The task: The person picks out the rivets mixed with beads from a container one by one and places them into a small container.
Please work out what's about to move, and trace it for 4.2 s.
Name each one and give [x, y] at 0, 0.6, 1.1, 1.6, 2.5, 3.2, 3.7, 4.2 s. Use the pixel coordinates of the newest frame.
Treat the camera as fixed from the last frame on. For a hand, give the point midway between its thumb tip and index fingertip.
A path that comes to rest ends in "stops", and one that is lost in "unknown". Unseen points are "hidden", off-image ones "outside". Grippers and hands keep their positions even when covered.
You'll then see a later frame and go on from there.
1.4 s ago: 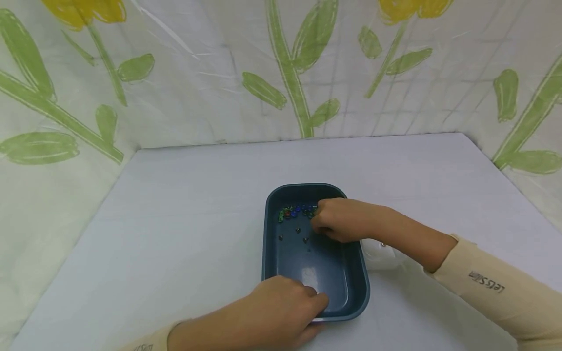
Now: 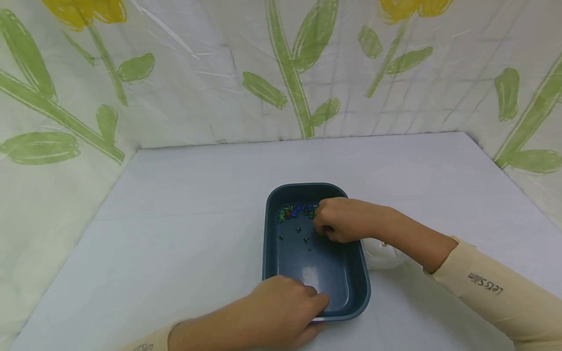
right hand: [322, 234] [320, 233] [321, 234] [321, 235] [323, 232] [325, 231] [329, 231] [340, 230]

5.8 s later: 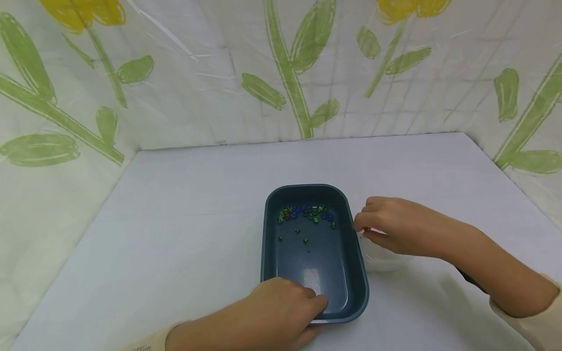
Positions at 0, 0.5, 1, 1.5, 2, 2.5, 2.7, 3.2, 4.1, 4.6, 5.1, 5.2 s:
small metal rivet: hidden [369, 231] [365, 247] [365, 247] [365, 247] [365, 247] [365, 247] [365, 247] hidden hidden hidden hidden
right hand: [361, 236] [365, 239] [364, 240] [362, 237] [346, 230] [321, 228] [308, 229] [290, 232] [284, 239] [281, 244] stops

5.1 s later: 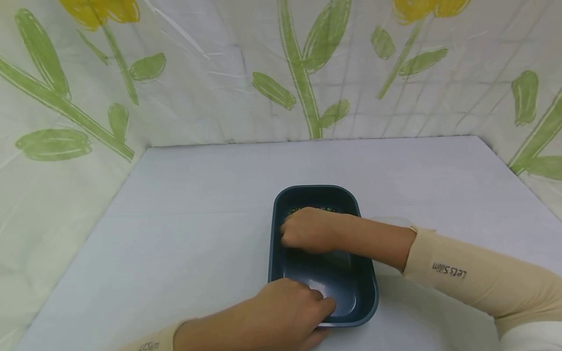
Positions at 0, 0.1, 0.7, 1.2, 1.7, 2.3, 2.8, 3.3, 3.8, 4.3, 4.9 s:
right hand: [291, 246] [291, 246] [290, 248] [288, 247] [286, 250] [290, 250] [289, 255] [294, 251] [298, 250] [302, 249] [308, 248]

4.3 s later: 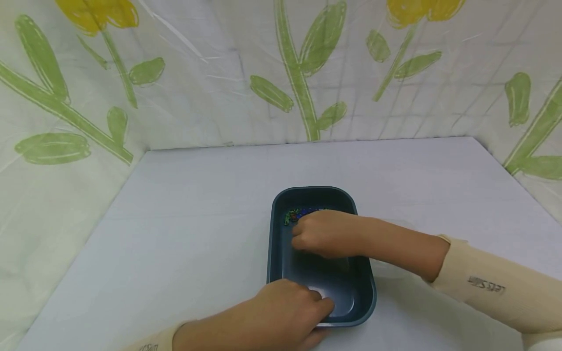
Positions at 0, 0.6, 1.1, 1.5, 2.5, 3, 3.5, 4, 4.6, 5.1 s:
right hand: [300, 250] [306, 248] [312, 246] [325, 245] [351, 246] [367, 252] [377, 251] [380, 251] [372, 250] [347, 246]

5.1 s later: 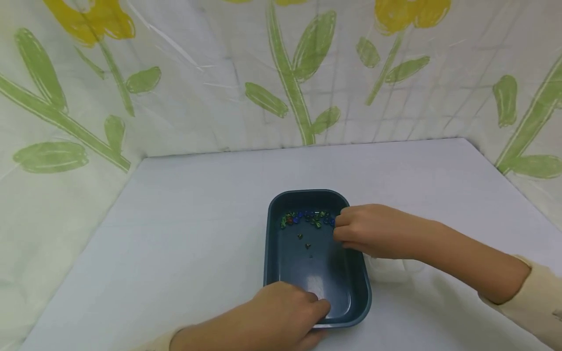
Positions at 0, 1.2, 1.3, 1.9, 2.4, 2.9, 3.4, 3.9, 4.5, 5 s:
right hand: [342, 247] [310, 252] [310, 253] [314, 254] [316, 253] [316, 252] [318, 248] [321, 245] [334, 245] [343, 243]

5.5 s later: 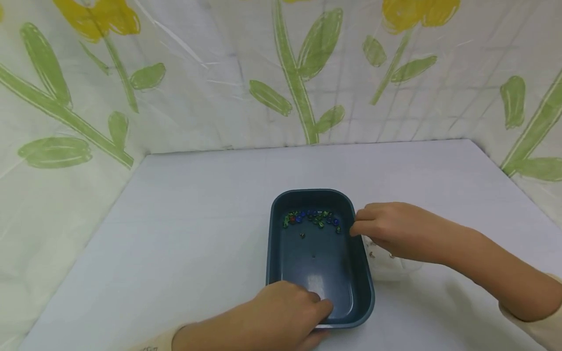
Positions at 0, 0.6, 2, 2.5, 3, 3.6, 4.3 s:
right hand: [360, 238] [369, 239] [333, 236] [315, 242] [310, 249] [316, 252] [319, 252]

